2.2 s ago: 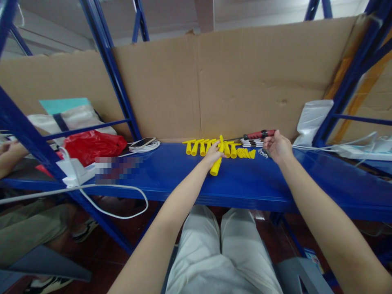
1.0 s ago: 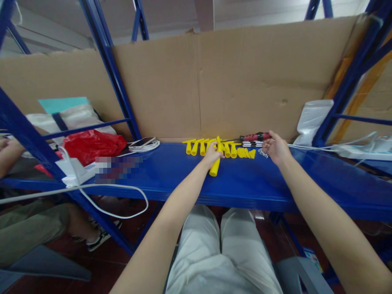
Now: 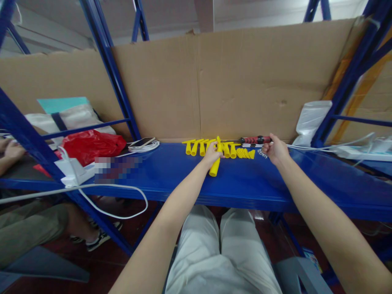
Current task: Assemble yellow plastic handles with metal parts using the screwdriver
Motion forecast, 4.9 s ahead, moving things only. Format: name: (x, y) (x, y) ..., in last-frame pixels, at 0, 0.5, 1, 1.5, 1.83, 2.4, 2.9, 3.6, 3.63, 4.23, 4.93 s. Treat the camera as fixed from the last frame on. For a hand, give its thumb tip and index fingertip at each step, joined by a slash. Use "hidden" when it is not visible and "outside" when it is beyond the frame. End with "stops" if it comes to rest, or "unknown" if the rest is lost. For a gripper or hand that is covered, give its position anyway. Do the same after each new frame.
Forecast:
red and black screwdriver: (252, 140) (251, 136) (251, 138) (251, 136) (251, 139) (251, 135) (251, 139) (251, 139) (251, 139) (251, 139) (247, 147)
left hand: (223, 157)/(220, 141) (224, 156)/(220, 142) (224, 156)/(219, 140) (224, 157)/(219, 140) (224, 156)/(218, 140) (225, 156)/(219, 140) (224, 157)/(218, 140) (223, 157)/(220, 140) (223, 157)/(220, 140) (223, 157)/(220, 139) (219, 151)/(213, 135)
right hand: (268, 129)/(270, 139) (267, 126)/(269, 136) (269, 125)/(265, 134) (267, 125)/(269, 136) (266, 127)/(265, 136) (267, 126)/(266, 135) (266, 126)/(264, 135) (260, 129)/(267, 138) (260, 129)/(267, 138) (261, 128)/(267, 138) (255, 133)/(267, 141)

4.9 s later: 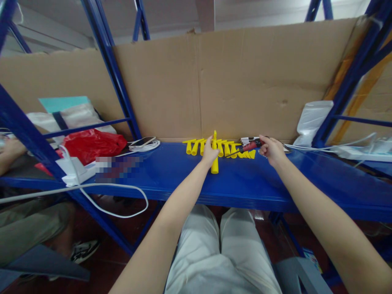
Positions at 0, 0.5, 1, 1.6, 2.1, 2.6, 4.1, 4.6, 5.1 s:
red and black screwdriver: (248, 147) (235, 156) stops
left hand: (220, 151)/(214, 134) (220, 156)/(220, 145) (223, 157)/(225, 148) (221, 155)/(222, 147) (214, 150)/(217, 142) (213, 147)/(216, 141) (216, 150)/(219, 143) stops
right hand: (256, 133)/(267, 141) (240, 154)/(245, 154) (242, 157)/(248, 161) (253, 149)/(253, 153) (267, 142)/(266, 144) (287, 147)/(284, 142) unknown

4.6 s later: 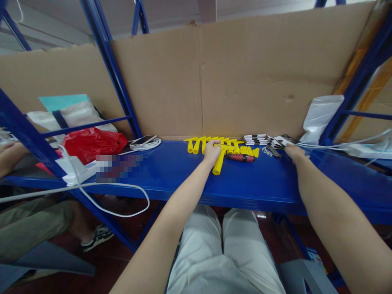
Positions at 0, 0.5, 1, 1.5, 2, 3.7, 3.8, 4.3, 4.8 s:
yellow plastic scraper handle: (219, 161) (219, 161) (219, 160) (219, 161) (219, 161) (208, 147) (209, 147) (211, 147) (233, 152)
black and white packaging card: hidden (295, 130) (233, 135) (231, 145) (229, 141) (237, 135) (237, 135) (233, 141) (226, 140)
left hand: (217, 148)/(222, 142) (217, 148)/(221, 142) (219, 144)/(217, 136) (221, 146)/(223, 147) (218, 142)/(219, 140) (198, 138)/(202, 140) (197, 139)/(200, 140) (206, 138)/(207, 139) (219, 139)/(222, 138)

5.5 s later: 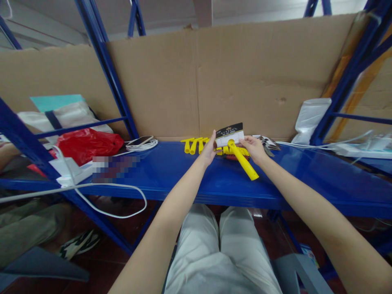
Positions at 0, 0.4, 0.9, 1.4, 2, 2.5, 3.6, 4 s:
yellow plastic scraper handle: (241, 158) (243, 159) (244, 160) (244, 162) (244, 163) (244, 163) (349, 168) hidden
black and white packaging card: (230, 135) (227, 139) (227, 144) (224, 146) (223, 146) (223, 147) (314, 150) (322, 157)
left hand: (216, 128)/(225, 135) (222, 141)/(220, 140) (221, 147)/(219, 137) (220, 149)/(222, 140) (218, 145)/(220, 140) (217, 144)/(218, 138) (218, 143)/(216, 138) (221, 144)/(218, 139)
right hand: (235, 138)/(238, 140) (234, 139)/(238, 142) (234, 143)/(238, 145) (228, 153)/(228, 143) (229, 155)/(223, 151) (228, 155)/(222, 154) (322, 156)/(319, 157) (329, 161)/(325, 158)

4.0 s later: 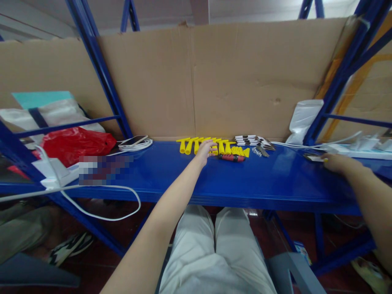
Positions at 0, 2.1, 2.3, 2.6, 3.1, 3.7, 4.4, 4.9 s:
yellow plastic scraper handle: (228, 148) (228, 148) (228, 148) (228, 148) (227, 146) (228, 143) (229, 140) (217, 136)
left hand: (216, 144)/(213, 139) (215, 147)/(215, 144) (215, 148)/(215, 145) (214, 148)/(216, 146) (214, 149)/(218, 148) (214, 151)/(219, 148) (214, 151)/(220, 148) (212, 137)/(217, 141)
right hand: (321, 161)/(317, 158) (256, 150)/(257, 147) (241, 151)/(239, 147) (228, 151)/(223, 150) (223, 152)/(225, 147) (227, 146)/(226, 143) (231, 140)/(228, 135) (222, 141)/(217, 139)

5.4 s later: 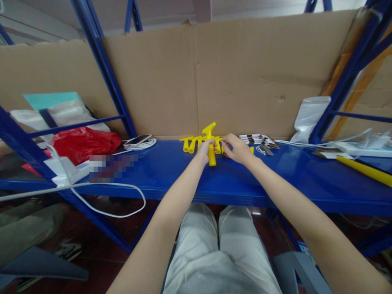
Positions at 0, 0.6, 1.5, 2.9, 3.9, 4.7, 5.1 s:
yellow plastic scraper handle: (211, 147) (219, 149) (212, 154) (212, 154) (207, 155) (209, 153) (210, 152)
metal scraper blade: hidden hidden hidden (264, 137) (225, 143) (228, 141) (228, 140)
left hand: (214, 141)/(216, 140) (225, 150)/(225, 147) (226, 153)/(225, 151) (225, 153)/(224, 150) (218, 147)/(216, 145) (221, 148)/(221, 144) (222, 148)/(222, 144)
right hand: (222, 144)/(219, 144) (234, 137)/(230, 137) (265, 138)/(262, 139) (264, 141)/(264, 141) (231, 143)/(237, 146) (229, 147)/(233, 150) (232, 146)/(233, 149)

